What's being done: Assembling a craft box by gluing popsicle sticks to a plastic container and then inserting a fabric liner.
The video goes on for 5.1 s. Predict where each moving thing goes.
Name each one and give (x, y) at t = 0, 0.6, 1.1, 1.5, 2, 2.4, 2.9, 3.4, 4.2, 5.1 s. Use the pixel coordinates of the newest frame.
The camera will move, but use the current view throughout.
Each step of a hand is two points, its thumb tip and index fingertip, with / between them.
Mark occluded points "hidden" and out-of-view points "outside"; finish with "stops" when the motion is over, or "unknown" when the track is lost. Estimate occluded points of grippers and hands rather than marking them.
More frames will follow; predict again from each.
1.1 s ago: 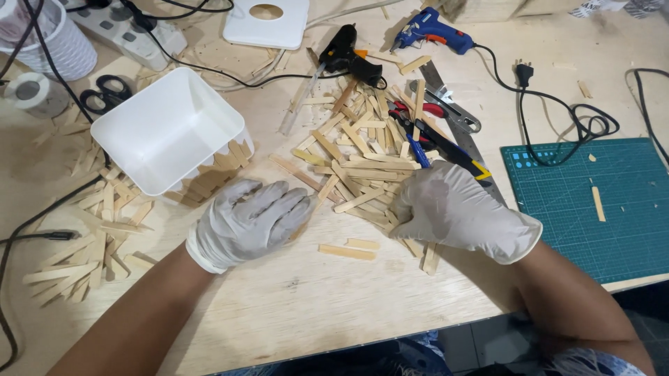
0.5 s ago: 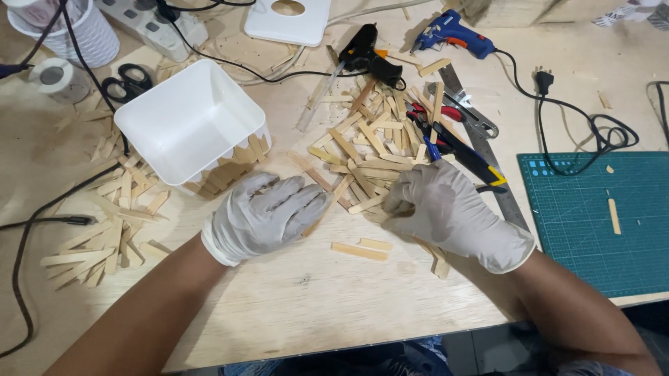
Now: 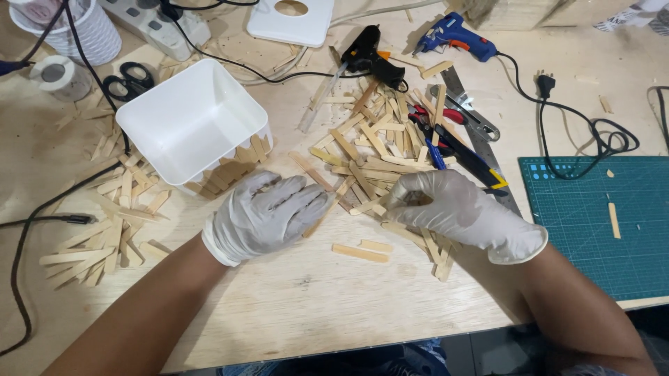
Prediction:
white plastic container with glued sticks: (197, 127) (197, 127) (197, 127) (211, 110) (262, 136) (259, 134) (255, 136) (252, 136) (238, 105) (243, 112)
short pointed popsicle stick: hidden (361, 235) (359, 209) (357, 190) (324, 146) (315, 155) (316, 160) (314, 160) (337, 221) (337, 221)
left hand: (326, 209)/(326, 198) (358, 226)/(351, 218) (289, 150)/(282, 122) (262, 158)/(254, 128) (308, 183)/(316, 137) (293, 187)/(303, 145) (297, 193)/(309, 147) (294, 194)/(305, 146) (274, 157)/(279, 115) (284, 156)/(285, 125)
right hand: (392, 221)/(386, 214) (365, 239)/(364, 230) (362, 230)/(363, 203) (357, 209)/(363, 189) (330, 159)/(340, 141) (327, 170)/(335, 153) (326, 173)/(334, 158) (326, 171)/(331, 157) (364, 214)/(350, 194) (405, 228)/(404, 221)

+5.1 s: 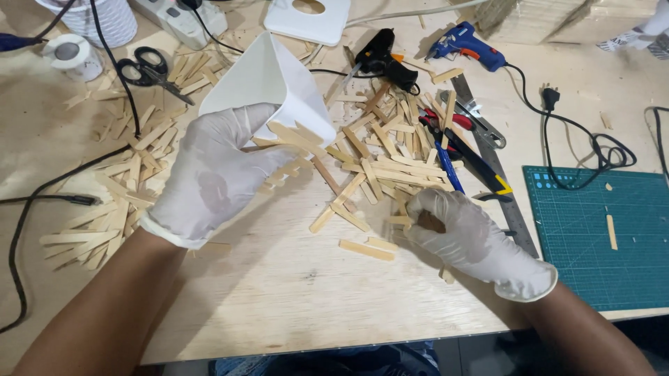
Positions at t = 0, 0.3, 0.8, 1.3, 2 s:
white plastic container with glued sticks: (272, 100) (268, 99) (266, 100) (268, 101) (281, 128)
cut popsicle stick: (400, 220) (394, 211) (389, 208) (389, 208) hidden
short popsicle stick piece: hidden (415, 238) (415, 238) (408, 236) (384, 206)
left hand: (307, 147)/(309, 116) (300, 152)/(301, 110) (299, 154)/(297, 109) (297, 157)/(302, 117) (316, 180)/(319, 131)
right hand: (413, 229)/(411, 222) (422, 209)/(420, 208) (455, 177)/(449, 164) (406, 243)/(418, 233) (391, 197)/(391, 190)

